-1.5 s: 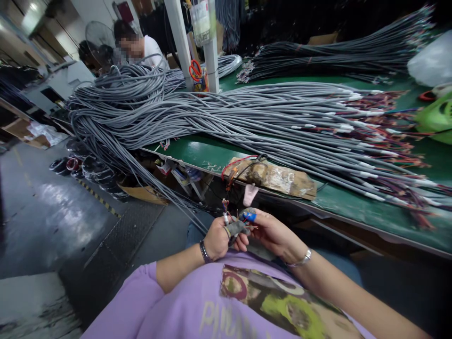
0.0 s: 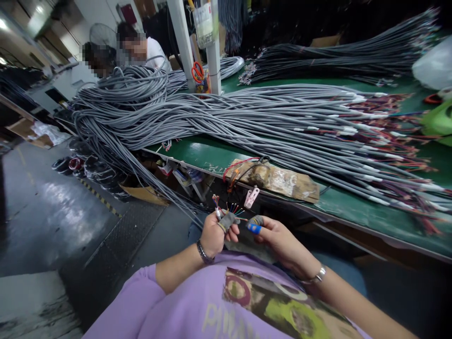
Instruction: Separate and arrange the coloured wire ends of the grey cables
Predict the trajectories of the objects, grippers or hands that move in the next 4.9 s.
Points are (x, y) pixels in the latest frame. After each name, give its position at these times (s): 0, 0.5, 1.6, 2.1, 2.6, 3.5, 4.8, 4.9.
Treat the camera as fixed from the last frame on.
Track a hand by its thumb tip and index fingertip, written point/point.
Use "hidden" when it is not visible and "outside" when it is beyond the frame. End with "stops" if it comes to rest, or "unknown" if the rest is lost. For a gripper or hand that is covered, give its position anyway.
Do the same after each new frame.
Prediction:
grey cable with coloured wire ends: (219, 215) (231, 208) (232, 211) (231, 209) (233, 210) (228, 210) stops
left hand: (233, 212)/(234, 223) (252, 211)/(250, 223) (253, 218)/(251, 230) (251, 211)/(251, 223) (252, 211)/(252, 224) (248, 209)/(250, 222) (248, 214)/(250, 226) (248, 216)/(249, 229)
right hand: (248, 224)/(252, 229) (254, 188)/(247, 199) (261, 188)/(250, 199) (258, 191)/(251, 201) (257, 190)/(251, 202) unknown

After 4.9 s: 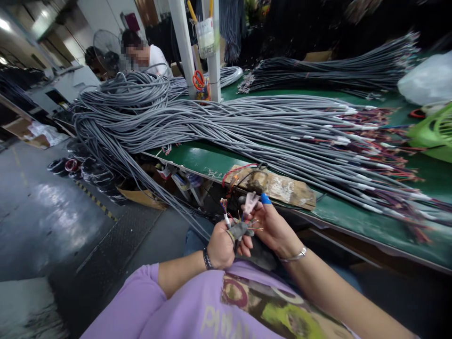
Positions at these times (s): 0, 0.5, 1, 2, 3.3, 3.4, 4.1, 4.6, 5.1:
right hand: (259, 193)/(249, 204) (254, 198)/(249, 206) (257, 193)/(247, 203) (255, 200)/(247, 209) (256, 212)/(261, 220) (250, 216)/(251, 221) (248, 219)/(251, 224) (255, 200)/(252, 211) (258, 194)/(247, 208)

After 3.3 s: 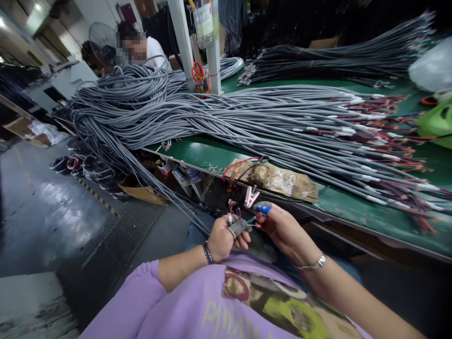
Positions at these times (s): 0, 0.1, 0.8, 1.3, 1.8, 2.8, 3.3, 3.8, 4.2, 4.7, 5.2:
left hand: (247, 220)/(246, 231) (248, 220)/(246, 231) (246, 219)/(245, 231) (248, 209)/(249, 222) (249, 210)/(248, 221) (248, 210)/(247, 221) (245, 215)/(246, 228) (245, 216)/(246, 226) (244, 217)/(245, 227) (244, 211)/(246, 222) (248, 210)/(248, 222)
right hand: (257, 206)/(262, 213) (251, 209)/(252, 215) (249, 212)/(252, 217) (256, 193)/(253, 204) (259, 187)/(248, 201) (259, 189)/(249, 200) (261, 186)/(247, 198) (250, 209)/(249, 216) (244, 212)/(246, 217) (256, 189)/(248, 199) (258, 186)/(248, 197)

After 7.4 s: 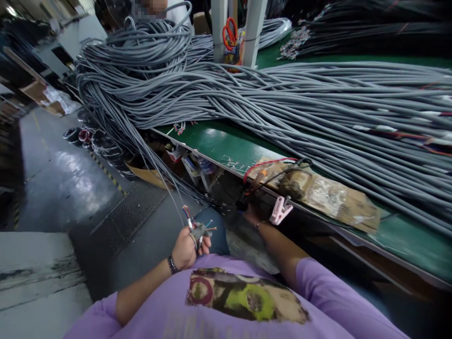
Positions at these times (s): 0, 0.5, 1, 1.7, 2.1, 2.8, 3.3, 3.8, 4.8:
grey cable with coloured wire ends: (191, 222) (197, 219) (229, 221) (235, 222) (235, 221) (229, 226) (246, 247) (235, 231) (251, 222)
small black device with a silver ring: hidden hidden (253, 243) (252, 242) (252, 240) (263, 240) hidden hidden hidden
left hand: (207, 225)/(207, 236) (212, 222)/(210, 233) (242, 231)/(242, 231) (246, 234)/(248, 233) (245, 232)/(247, 231) (248, 235)/(244, 236) (269, 263)/(257, 266) (263, 241)/(264, 252) (283, 233)/(276, 241)

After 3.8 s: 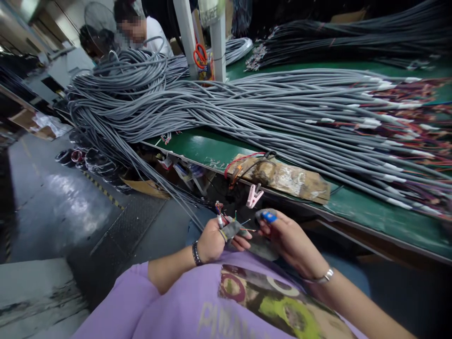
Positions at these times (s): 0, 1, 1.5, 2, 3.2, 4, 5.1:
grey cable with coloured wire ends: (220, 220) (232, 210) (231, 215) (234, 223) (236, 208) (229, 212) (236, 224)
left hand: (242, 223)/(246, 235) (255, 213)/(254, 223) (253, 222)/(249, 237) (255, 233)/(245, 244) (257, 215)/(253, 229) (245, 210)/(247, 223) (256, 228)/(247, 235)
right hand: (262, 213)/(260, 220) (262, 185)/(246, 195) (264, 194)/(249, 206) (241, 220)/(242, 222) unknown

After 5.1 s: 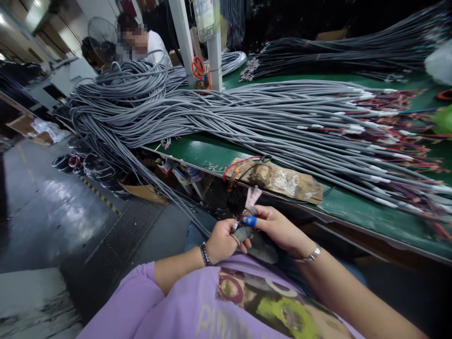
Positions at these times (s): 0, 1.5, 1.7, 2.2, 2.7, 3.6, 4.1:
grey cable with coloured wire ends: (235, 225) (228, 220) (223, 217) (224, 218) (224, 217) (220, 213) (228, 208)
left hand: (255, 228)/(247, 236) (243, 220)/(240, 230) (238, 216)/(238, 225) (240, 218)/(240, 228) (242, 221)/(243, 233) (235, 213)/(238, 221) (246, 210)/(249, 222)
right hand: (243, 220)/(244, 222) (241, 218)/(246, 223) (243, 221)/(247, 223) (242, 217)/(246, 222) (244, 215)/(248, 224) (258, 198)/(252, 208) (258, 187)/(249, 200)

